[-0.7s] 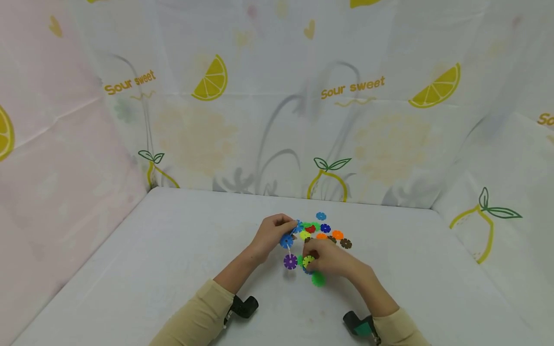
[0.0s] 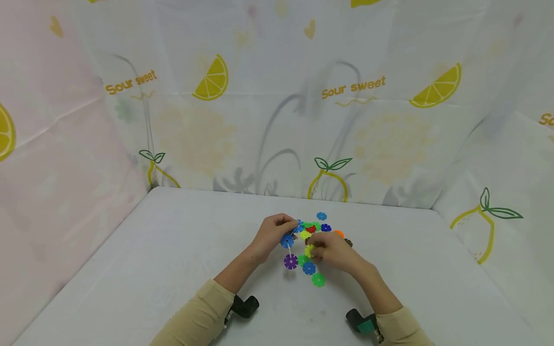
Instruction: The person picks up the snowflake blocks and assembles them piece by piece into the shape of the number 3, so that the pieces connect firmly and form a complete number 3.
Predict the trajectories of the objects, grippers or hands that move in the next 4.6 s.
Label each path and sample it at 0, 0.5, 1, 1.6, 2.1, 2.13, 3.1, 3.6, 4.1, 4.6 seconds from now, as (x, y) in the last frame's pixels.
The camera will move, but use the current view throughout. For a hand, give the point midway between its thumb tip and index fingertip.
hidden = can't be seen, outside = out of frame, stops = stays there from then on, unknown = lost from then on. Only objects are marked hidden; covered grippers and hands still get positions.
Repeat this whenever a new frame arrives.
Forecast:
chain of connected snowflake blocks: (287, 242) (287, 241) (288, 241) (289, 243) (288, 243) (288, 243) (288, 246) (290, 251) (296, 254) (290, 253)
yellow snowflake block: (309, 251) (313, 240) (320, 226) (318, 225) (317, 225) (317, 225) (317, 227) (315, 228) (311, 231) (306, 234)
left hand: (293, 225) (293, 224) (293, 225) (295, 227) (294, 227) (294, 227) (296, 229) (298, 229) (302, 234) (299, 234)
right hand: (305, 251) (309, 239) (316, 225) (315, 224) (314, 225) (314, 225) (313, 226) (310, 226) (309, 231) (305, 239)

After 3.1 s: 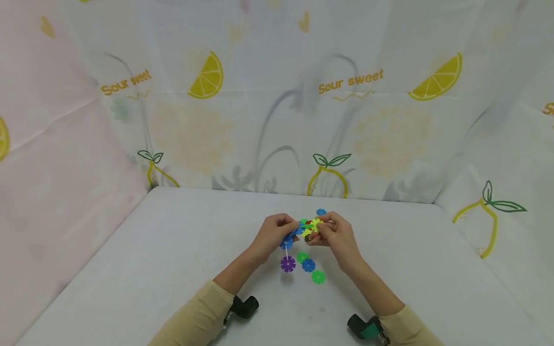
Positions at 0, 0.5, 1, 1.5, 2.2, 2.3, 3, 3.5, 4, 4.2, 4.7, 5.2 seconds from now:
yellow snowflake block: (315, 225) (313, 225) (309, 229) (304, 231) (301, 227) (301, 227) (302, 229) (302, 229) (301, 229) (301, 229) (303, 232) (304, 233)
blue snowflake block: (308, 265) (308, 265) (308, 265) (308, 265) (308, 265) (307, 266) (307, 267) (308, 260) (311, 237) (313, 232) stops
green snowflake block: (306, 228) hidden hidden hidden hidden hidden hidden hidden (293, 235) (293, 235) (295, 238) (296, 239)
right hand: (312, 224) (308, 224) (307, 229) (304, 237) (302, 264) (302, 265) (302, 268) (306, 260) (307, 241) stops

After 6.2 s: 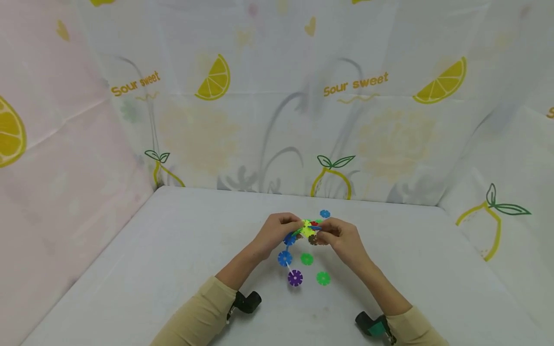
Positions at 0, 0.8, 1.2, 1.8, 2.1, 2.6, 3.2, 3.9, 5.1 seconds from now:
green snowflake block: (306, 259) (306, 259) (308, 262) (313, 265) (316, 261) (319, 237) (323, 228) stops
right hand: (312, 232) (297, 263) (301, 265) (308, 267) (313, 260) (316, 236) (318, 227) stops

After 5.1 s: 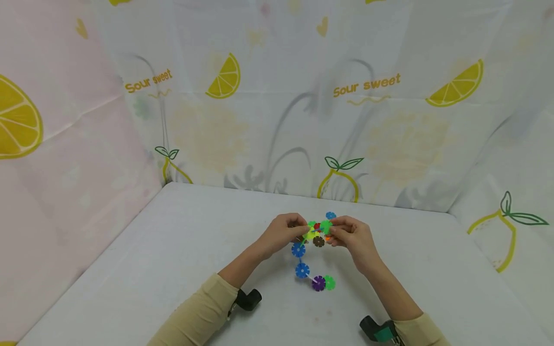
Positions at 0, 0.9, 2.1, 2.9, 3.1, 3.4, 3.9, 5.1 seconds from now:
chain of connected snowflake blocks: (298, 250) (289, 258) (282, 253) (285, 254) (284, 253) (284, 254) (285, 255) (290, 260)
yellow snowflake block: (306, 235) (296, 242) (290, 237) (291, 238) (291, 237) (291, 238) (292, 238) (296, 244)
green snowflake block: (325, 227) (313, 230) (308, 227) (307, 226) (308, 226) (309, 228) (309, 228) (313, 231)
green snowflake block: (329, 283) (329, 283) (326, 282) (326, 279) (326, 277) (326, 275) (329, 272) (322, 233)
green snowflake block: (302, 241) (293, 250) (285, 245) (287, 245) (288, 245) (288, 246) (288, 246) (293, 252)
right hand: (325, 227) (315, 239) (319, 282) (319, 281) (320, 278) (320, 277) (322, 275) (320, 241)

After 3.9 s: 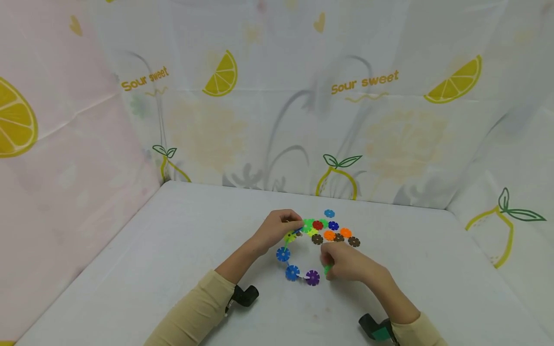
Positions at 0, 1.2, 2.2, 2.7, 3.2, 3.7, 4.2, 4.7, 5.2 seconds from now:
green snowflake block: (327, 270) (320, 231) stops
brown snowflake block: (317, 239) hidden hidden hidden hidden (317, 239) (321, 251) stops
right hand: (320, 273) (318, 238) (317, 239) (316, 239) (315, 236) (313, 246) (317, 251) (318, 256) (320, 255)

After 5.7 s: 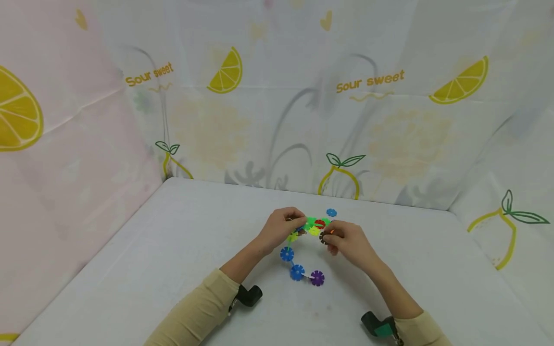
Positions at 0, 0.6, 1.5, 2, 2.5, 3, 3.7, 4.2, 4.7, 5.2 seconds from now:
chain of connected snowflake blocks: (287, 253) (289, 252) (287, 253) (288, 253) (287, 245) (302, 206) (298, 201) (291, 198) (291, 198) (297, 201)
yellow snowflake block: (293, 237) (293, 237) (294, 237) (294, 238) (294, 232) (304, 202) (297, 199) (292, 197) (294, 196) (299, 200)
blue snowflake block: (300, 230) (301, 229) hidden hidden hidden (313, 203) (306, 203) (301, 203) (301, 205) (306, 210)
green snowflake block: (309, 224) (310, 223) (312, 224) (311, 224) (311, 220) (323, 204) (315, 206) (310, 208) (308, 211) (312, 217)
green snowflake block: (318, 226) (318, 225) (320, 227) (320, 227) (319, 223) (329, 211) (320, 214) (311, 217) (307, 221) (309, 226)
brown snowflake block: (325, 237) (329, 228) (329, 230) (328, 230) (327, 227) (335, 218) (326, 222) (313, 227) (305, 231) (306, 236)
green snowflake block: (289, 244) (290, 244) (289, 244) (290, 244) hidden hidden hidden hidden (285, 197) (291, 199)
left hand: (302, 221) (303, 220) (305, 223) (305, 223) (303, 216) (296, 206) (308, 211) (302, 211) (300, 212) (304, 217)
right hand: (319, 239) (324, 226) (321, 226) (320, 226) (322, 226) (332, 220) (323, 225) (310, 230) (319, 233) (326, 239)

